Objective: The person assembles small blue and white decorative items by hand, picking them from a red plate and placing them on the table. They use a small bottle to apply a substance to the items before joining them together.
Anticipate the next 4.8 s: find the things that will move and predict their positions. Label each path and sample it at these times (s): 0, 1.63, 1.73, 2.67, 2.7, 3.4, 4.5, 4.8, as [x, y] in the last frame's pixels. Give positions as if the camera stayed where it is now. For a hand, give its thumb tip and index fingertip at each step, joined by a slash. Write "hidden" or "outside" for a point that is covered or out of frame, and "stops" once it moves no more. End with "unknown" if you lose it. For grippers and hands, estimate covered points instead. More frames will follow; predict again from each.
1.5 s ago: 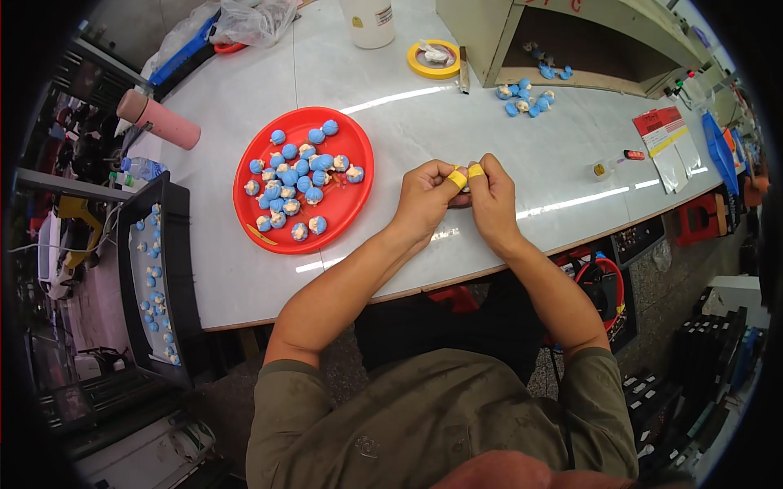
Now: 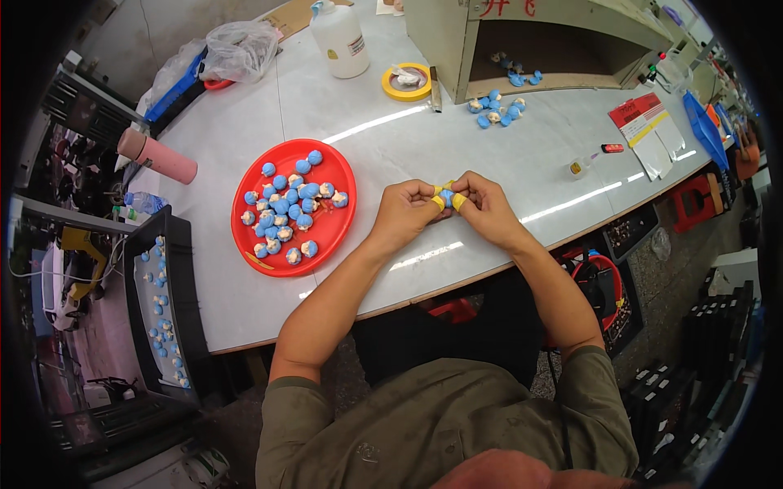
blue and white figurine head: [447, 198] [444, 196] [446, 194] [447, 200] [447, 201] [446, 193] [354, 191] [325, 210]
left hand: [441, 201]/[445, 195] [438, 198]/[441, 191] [438, 197]/[441, 189] [440, 203]/[440, 200] [440, 202]/[440, 199] [436, 186]/[440, 187] [364, 200]/[353, 188] [334, 212]/[321, 194]
right hand: [454, 198]/[451, 194] [455, 199]/[447, 189] [457, 199]/[449, 186] [456, 203]/[452, 197] [456, 203]/[453, 197] [455, 193]/[449, 188] [484, 169]/[479, 155] [500, 124]/[493, 110]

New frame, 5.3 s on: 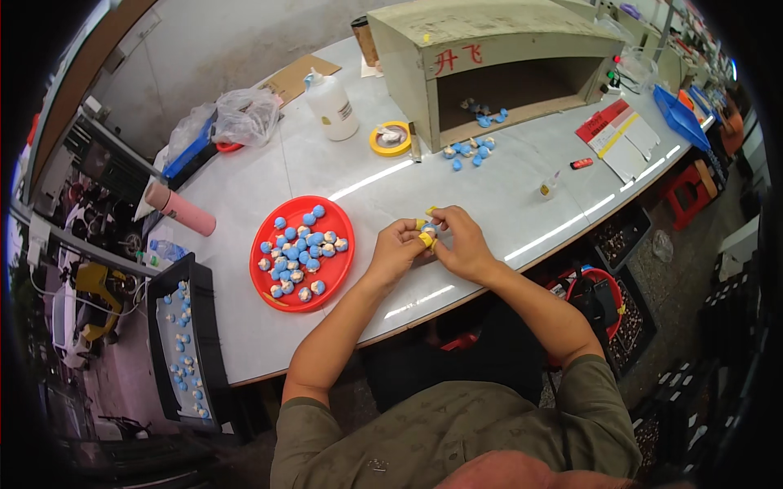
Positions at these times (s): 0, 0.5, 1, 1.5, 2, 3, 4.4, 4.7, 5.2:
blue and white figurine head: [429, 230] [428, 239] [429, 244] [437, 248] [433, 245] [432, 246] [426, 239] [429, 239] [418, 226]
small glue bottle: [547, 188] [551, 188] [469, 232] [465, 246] [460, 251] [457, 251] [548, 185] stops
small blue cap piece: [456, 165] [456, 165] [456, 165] [456, 165] [456, 165] [456, 165] [456, 165] [456, 165] [428, 224]
left hand: [429, 231]/[428, 226] [427, 240]/[429, 234] [430, 245]/[433, 238] [434, 250]/[438, 244] [430, 243]/[435, 242] [430, 245]/[434, 241] [426, 239]/[429, 231] [427, 241]/[428, 232] [419, 229]/[417, 222]
right hand: [438, 239]/[436, 211] [543, 189]/[559, 179] [459, 237]/[460, 220] [454, 248]/[456, 236] [450, 251]/[454, 239] [450, 252]/[454, 241] [549, 183]/[560, 176] [475, 175]/[470, 163] [435, 217]/[427, 213]

